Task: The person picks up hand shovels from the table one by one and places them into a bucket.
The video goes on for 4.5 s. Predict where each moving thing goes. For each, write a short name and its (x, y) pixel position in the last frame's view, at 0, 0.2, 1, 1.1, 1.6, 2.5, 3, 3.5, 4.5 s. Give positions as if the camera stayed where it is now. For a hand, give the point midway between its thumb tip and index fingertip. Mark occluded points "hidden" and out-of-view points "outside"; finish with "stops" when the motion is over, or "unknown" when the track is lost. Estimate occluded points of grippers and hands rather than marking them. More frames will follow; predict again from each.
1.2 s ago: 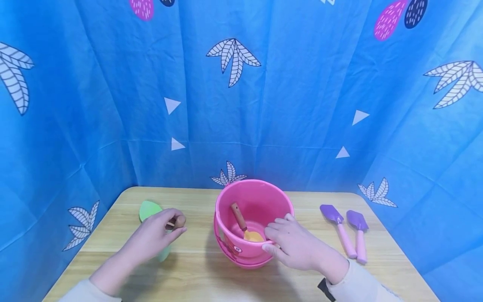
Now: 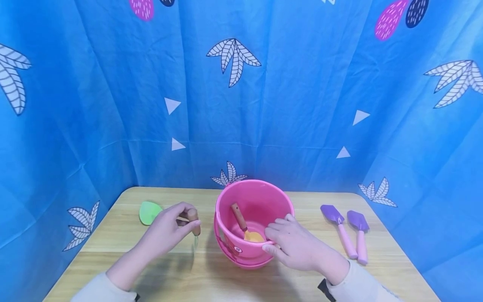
light green garden tool with wooden handle: (196, 232) (198, 229) (203, 218) (203, 216) (206, 205) (215, 188) (231, 190) (235, 201) (246, 223)
left hand: (193, 221) (195, 217) (200, 202) (200, 200) (205, 187) (215, 164) (232, 166) (239, 182) (251, 212)

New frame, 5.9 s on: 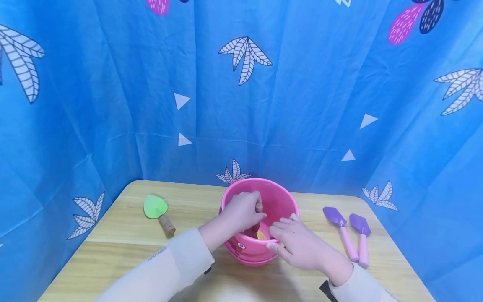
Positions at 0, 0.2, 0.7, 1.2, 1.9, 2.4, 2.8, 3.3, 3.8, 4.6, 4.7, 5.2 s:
left hand: (260, 214) (260, 214) (257, 209) (250, 211) (250, 204) (253, 190) (256, 187) (253, 188) (234, 191) (208, 187) (204, 188) (181, 194)

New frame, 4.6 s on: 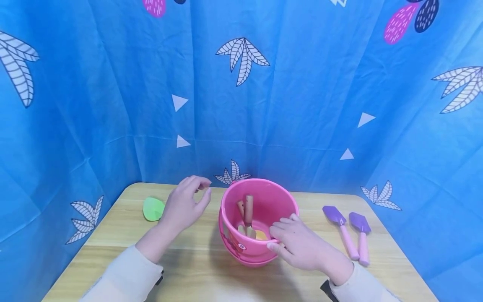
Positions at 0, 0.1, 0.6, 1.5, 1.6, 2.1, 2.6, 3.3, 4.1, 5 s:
green leaf-shaped shovel with wooden handle: (157, 216) (157, 216) (157, 216) (157, 216) (157, 216) (157, 216) (157, 216) (164, 218) (166, 219) (171, 221)
left hand: (207, 188) (203, 189) (180, 196) (169, 212) (168, 214) (167, 224) (167, 229) (166, 234) (168, 235) (177, 233)

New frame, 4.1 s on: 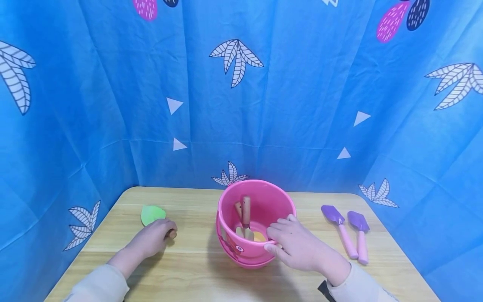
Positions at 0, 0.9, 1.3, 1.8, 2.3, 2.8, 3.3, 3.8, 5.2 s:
green leaf-shaped shovel with wooden handle: (161, 223) (169, 226) (172, 227) (182, 228) (188, 225) (187, 227) (186, 234) (189, 238) (197, 240)
left hand: (165, 238) (175, 236) (177, 234) (183, 230) (189, 229) (191, 227) (193, 227) (195, 225) (200, 217)

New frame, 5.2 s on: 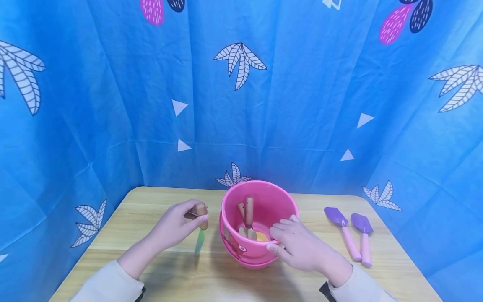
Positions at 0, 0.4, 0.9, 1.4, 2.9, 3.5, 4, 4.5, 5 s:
green leaf-shaped shovel with wooden handle: (202, 229) (203, 228) (207, 225) (210, 221) (225, 198) (228, 196) (231, 190) (236, 186) (242, 197)
left hand: (204, 216) (205, 214) (207, 211) (209, 205) (223, 177) (227, 175) (227, 171) (234, 167) (240, 177)

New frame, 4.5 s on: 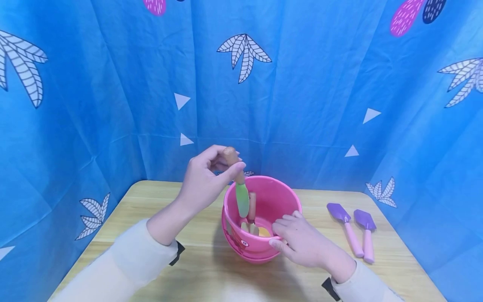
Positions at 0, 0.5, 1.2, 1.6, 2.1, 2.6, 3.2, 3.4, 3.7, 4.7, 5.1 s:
green leaf-shaped shovel with wooden handle: (240, 183) (246, 194) (248, 207) (251, 215) (253, 220) (255, 222) (254, 224) (254, 224) (253, 223) stops
left hand: (238, 163) (244, 174) (250, 189) (253, 200) (256, 209) (258, 212) (258, 214) (257, 216) (256, 213) (253, 201) (251, 197)

